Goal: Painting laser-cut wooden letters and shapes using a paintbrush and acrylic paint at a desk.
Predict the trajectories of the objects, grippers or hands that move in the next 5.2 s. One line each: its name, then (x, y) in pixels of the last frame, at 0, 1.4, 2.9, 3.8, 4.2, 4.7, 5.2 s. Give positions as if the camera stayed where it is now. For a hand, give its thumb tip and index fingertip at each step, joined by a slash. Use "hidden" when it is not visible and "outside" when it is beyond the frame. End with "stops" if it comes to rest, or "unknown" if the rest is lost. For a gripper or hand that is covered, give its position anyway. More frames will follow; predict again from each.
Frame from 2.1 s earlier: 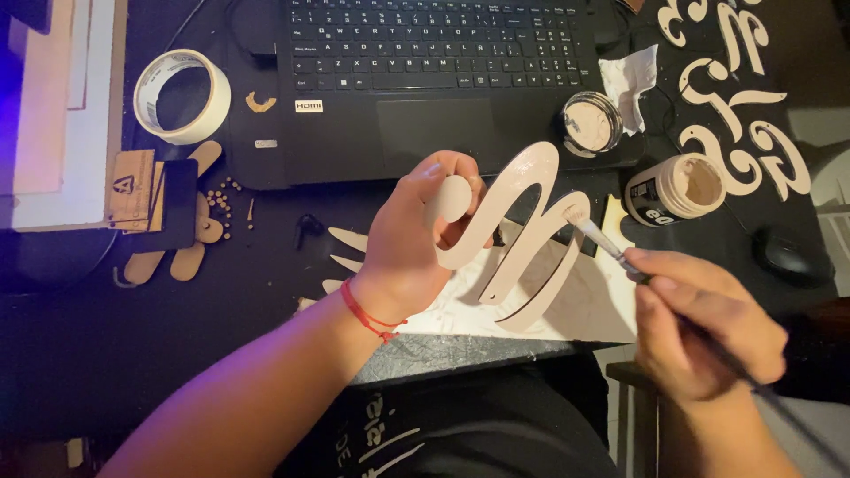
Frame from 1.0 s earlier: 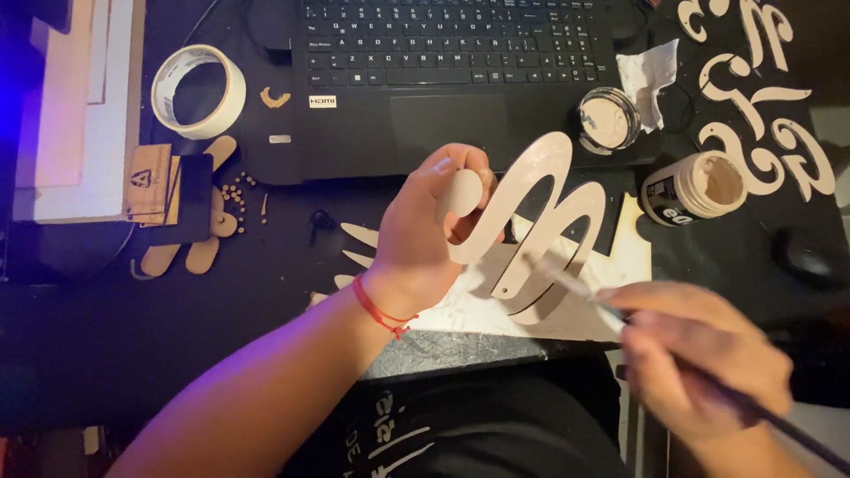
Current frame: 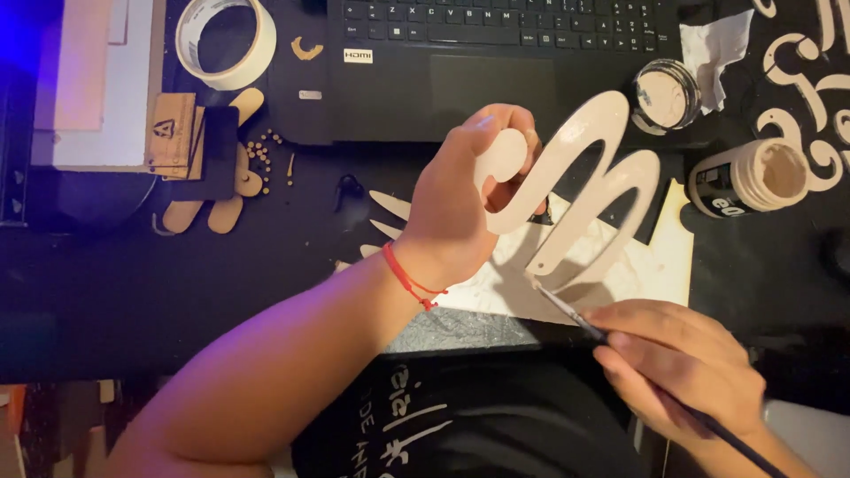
cursive wooden letter M: (576, 189) (566, 231) (571, 230) (578, 239) stops
black-handled paintbrush: (664, 392) (648, 376) (657, 392) (721, 378) (747, 354) (732, 349) (646, 394)
left hand: (506, 127)/(521, 165) (537, 171)/(552, 193) (533, 174)/(551, 194) (539, 170)/(553, 199) (536, 175)/(555, 201) stops
right hand: (602, 358)/(619, 348) (600, 348)/(602, 350) (595, 355)/(597, 355) (642, 330)/(642, 336) (668, 305)/(674, 318) (654, 293)/(666, 300) (588, 354)/(600, 352)

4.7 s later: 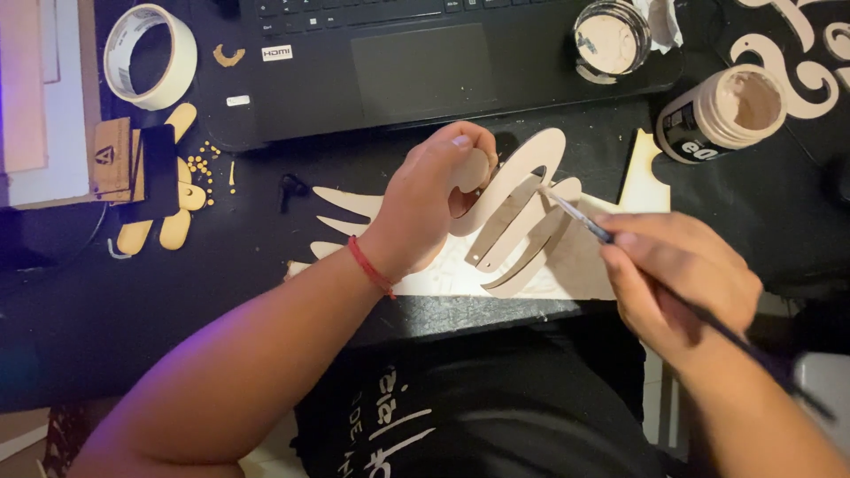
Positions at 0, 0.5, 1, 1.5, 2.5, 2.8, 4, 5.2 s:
black-handled paintbrush: (688, 303) (602, 361) (704, 276) (746, 296) (750, 203) (774, 185) (712, 246) (746, 223)
right hand: (603, 253)/(617, 258) (540, 326)/(553, 322) (619, 239)/(634, 247) (655, 252)/(668, 251) (680, 202)/(689, 193) (712, 174)/(726, 175) (609, 223)/(607, 221) (648, 186)/(659, 193)

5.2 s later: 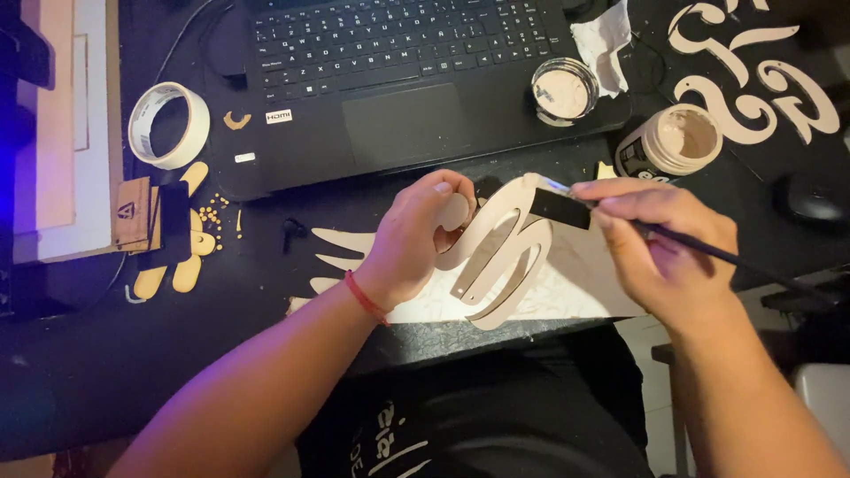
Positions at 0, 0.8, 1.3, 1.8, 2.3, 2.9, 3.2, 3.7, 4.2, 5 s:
black-handled paintbrush: (680, 239) (655, 279) (666, 262) (636, 314) (665, 271) (684, 211) (683, 215) (679, 196) (668, 225) (687, 252)
right hand: (598, 212)/(607, 217) (575, 257)/(592, 257) (586, 231)/(605, 238) (557, 283)/(576, 285) (574, 245)/(598, 250) (607, 215)/(625, 213) (627, 217)/(642, 215) (607, 202)/(620, 198) (595, 207)/(611, 209) (637, 229)/(657, 235)

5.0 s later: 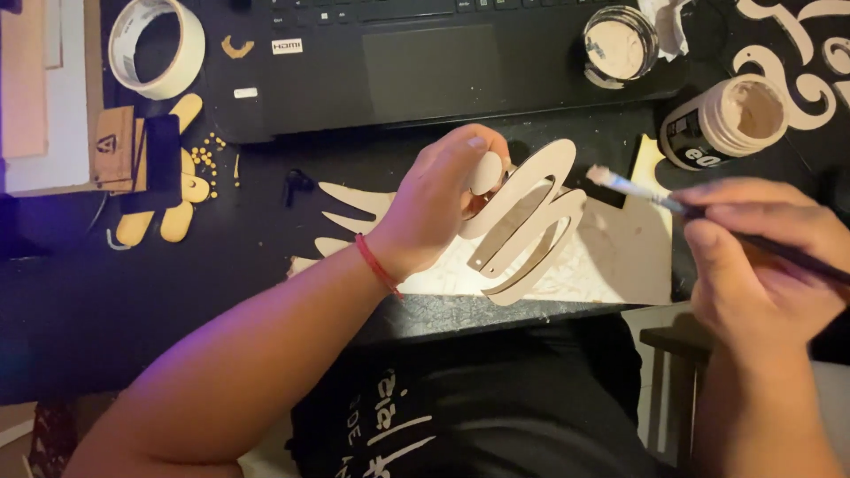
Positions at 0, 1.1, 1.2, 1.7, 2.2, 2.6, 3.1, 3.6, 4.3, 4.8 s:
black-handled paintbrush: (750, 240) (715, 277) (687, 297) (678, 340) (669, 350) (628, 360) (614, 366) (626, 345) (651, 307) (679, 287)
right hand: (693, 209)/(717, 219) (632, 236)/(649, 243) (611, 259)/(624, 264) (607, 285)/(625, 292) (599, 304)/(608, 306) (552, 322)/(563, 322) (542, 326)/(552, 324) (554, 315)/(560, 316) (581, 286)/(590, 289) (607, 259)/(610, 265)

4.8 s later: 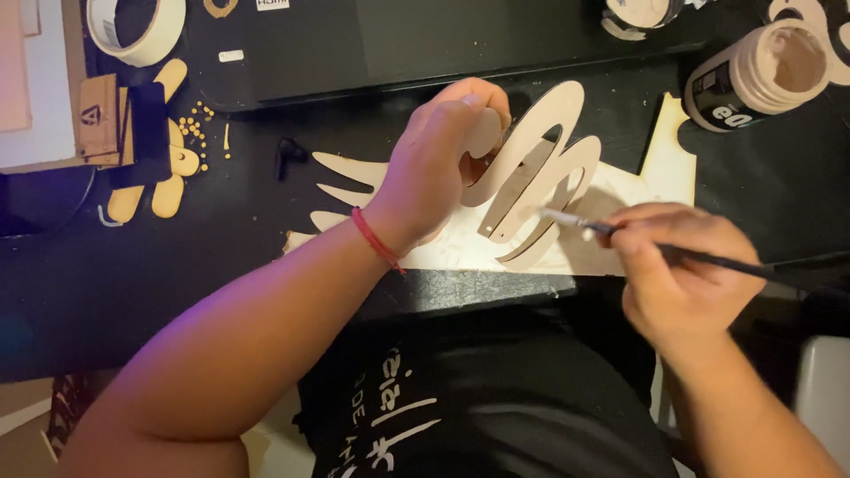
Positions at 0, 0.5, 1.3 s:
black-handled paintbrush: (697, 256) (716, 259) outside
right hand: (618, 228)/(621, 234) (647, 219)/(650, 229) outside

